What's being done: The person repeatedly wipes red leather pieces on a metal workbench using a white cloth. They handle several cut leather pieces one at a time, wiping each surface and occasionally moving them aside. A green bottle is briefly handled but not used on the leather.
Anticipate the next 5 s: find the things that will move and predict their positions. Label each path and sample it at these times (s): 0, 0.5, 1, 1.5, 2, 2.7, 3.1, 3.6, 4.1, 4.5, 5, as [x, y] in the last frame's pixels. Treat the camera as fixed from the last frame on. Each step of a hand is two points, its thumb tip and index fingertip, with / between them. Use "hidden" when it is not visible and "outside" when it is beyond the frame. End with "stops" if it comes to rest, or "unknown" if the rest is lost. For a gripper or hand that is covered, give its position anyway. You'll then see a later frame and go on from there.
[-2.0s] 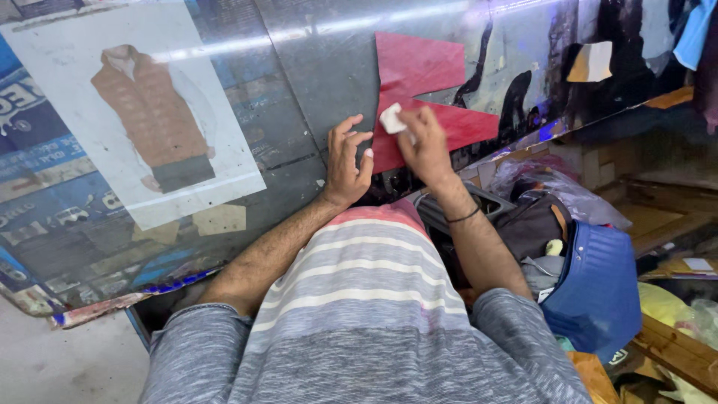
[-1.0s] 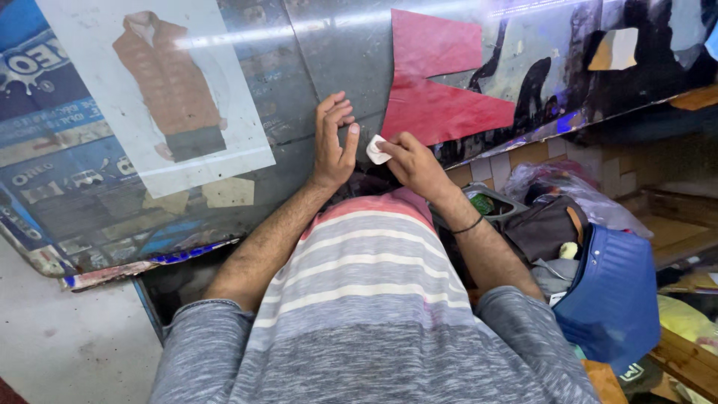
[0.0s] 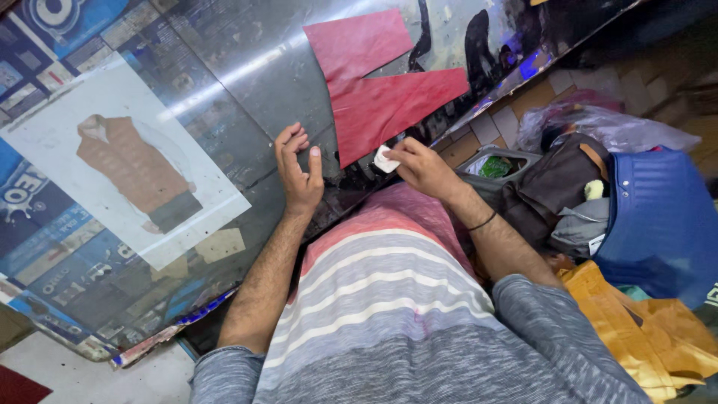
white cloth: [386, 159] [446, 110] [494, 67] outside outside outside outside [423, 89] [318, 113] [330, 154] [345, 138]
left hand: [315, 148]/[305, 134] [330, 147]/[318, 135] [334, 136]/[326, 125] [322, 153]/[307, 152] [325, 152]/[311, 153] [331, 150]/[314, 150] [299, 157]/[285, 157] [294, 154]/[279, 152] stops
right hand: [401, 164]/[388, 152] [455, 123]/[452, 103] [504, 74]/[504, 58] outside outside outside outside [436, 85]/[430, 79] [333, 114]/[320, 108] [343, 145]/[329, 142] [351, 141]/[343, 136]

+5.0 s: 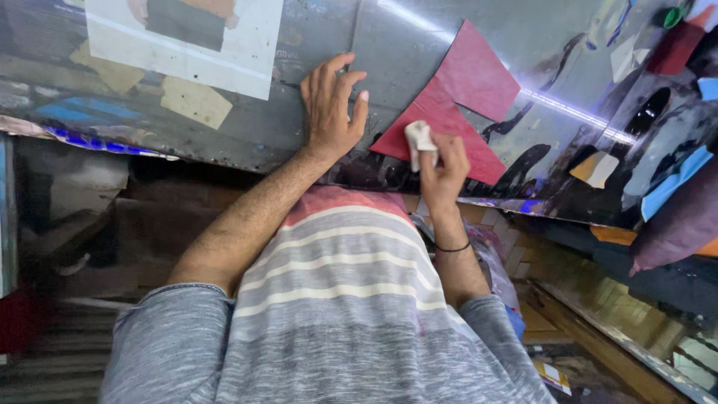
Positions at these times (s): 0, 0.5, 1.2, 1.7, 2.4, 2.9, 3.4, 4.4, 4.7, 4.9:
white cloth: [420, 140] [400, 171] [427, 131] [502, 129] [477, 114] [501, 164] [489, 136] [473, 30] [479, 22] [516, 42]
left hand: [363, 96]/[360, 73] [371, 102]/[369, 78] [382, 131]/[393, 103] [382, 127]/[391, 100] [375, 125]/[385, 97] [379, 124]/[386, 98] [376, 125]/[383, 100] [411, 119]/[419, 90] [430, 104]/[429, 69] [432, 105]/[430, 74]
right hand: [419, 147]/[422, 137] [412, 185]/[413, 169] [444, 142]/[451, 124] [495, 141]/[509, 128] [471, 131]/[485, 117] [493, 173]/[507, 163] [492, 152]/[507, 138] [492, 34]/[494, 10] [496, 24]/outside [514, 57]/[523, 40]

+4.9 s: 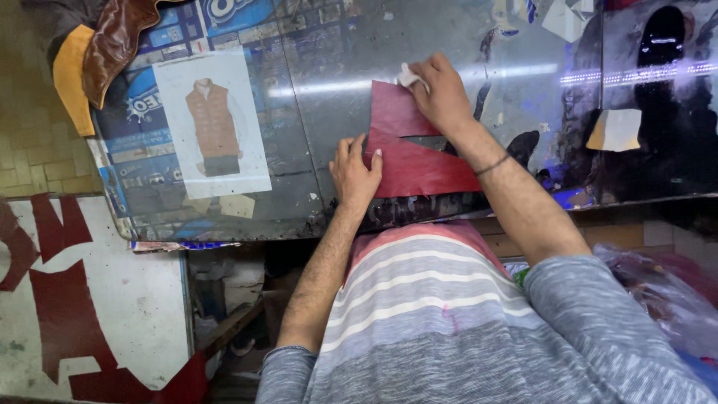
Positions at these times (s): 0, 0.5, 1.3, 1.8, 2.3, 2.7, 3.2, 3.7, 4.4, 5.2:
white cloth: [408, 76] [493, 115] [494, 125] [309, 144] [274, 174] [268, 184] [269, 198] [335, 204] [498, 176] [495, 166]
red leather piece with V-shaped notch: [411, 146] [409, 147] [350, 202] [74, 330] [45, 305] [104, 274] [109, 279] stops
red leather piece with curved cutout: hidden hidden hidden hidden hidden hidden hidden hidden outside [384, 14]
left hand: [380, 153]/[363, 135] [381, 144]/[371, 139] [336, 190]/[331, 171] [87, 321]/[81, 310] [35, 299]/[43, 283] [121, 280]/[112, 280] [132, 289]/[118, 297] [218, 230]/[208, 216] outside outside
right hand: [416, 85]/[412, 72] [496, 113]/[500, 102] [496, 127]/[502, 112] [308, 143]/[305, 134] [277, 171]/[276, 168] [269, 182]/[270, 179] [267, 195]/[269, 190] [341, 205]/[341, 196] [503, 178]/[509, 170] [500, 167]/[505, 158]

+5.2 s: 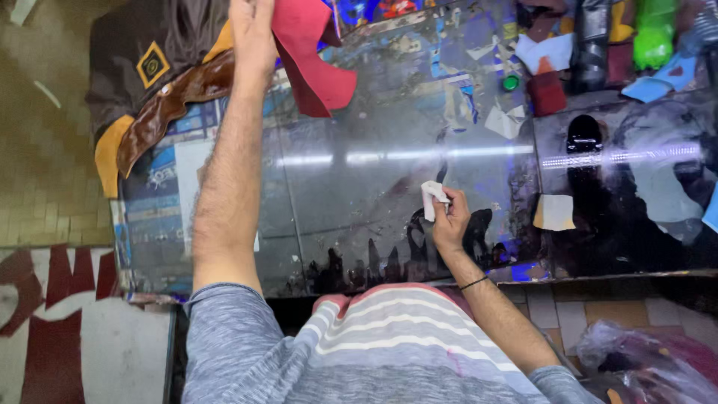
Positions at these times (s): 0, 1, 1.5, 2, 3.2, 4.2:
white cloth: [433, 198] [381, 231] [353, 205] [339, 106] [403, 214] [403, 224]
red leather piece with curved cutout: [309, 56] [315, 202] [299, 207] [320, 196] [352, 188] [360, 197]
left hand: outside [273, 205]/[256, 201] [255, 209]/[252, 193] [293, 261]/[293, 235] [288, 188]/[283, 175] [463, 111]/[465, 79]
right hand: [437, 198]/[442, 190] [384, 230]/[388, 219] [352, 200]/[355, 190] [338, 99]/[337, 88] [407, 211]/[412, 201] [407, 225]/[411, 214]

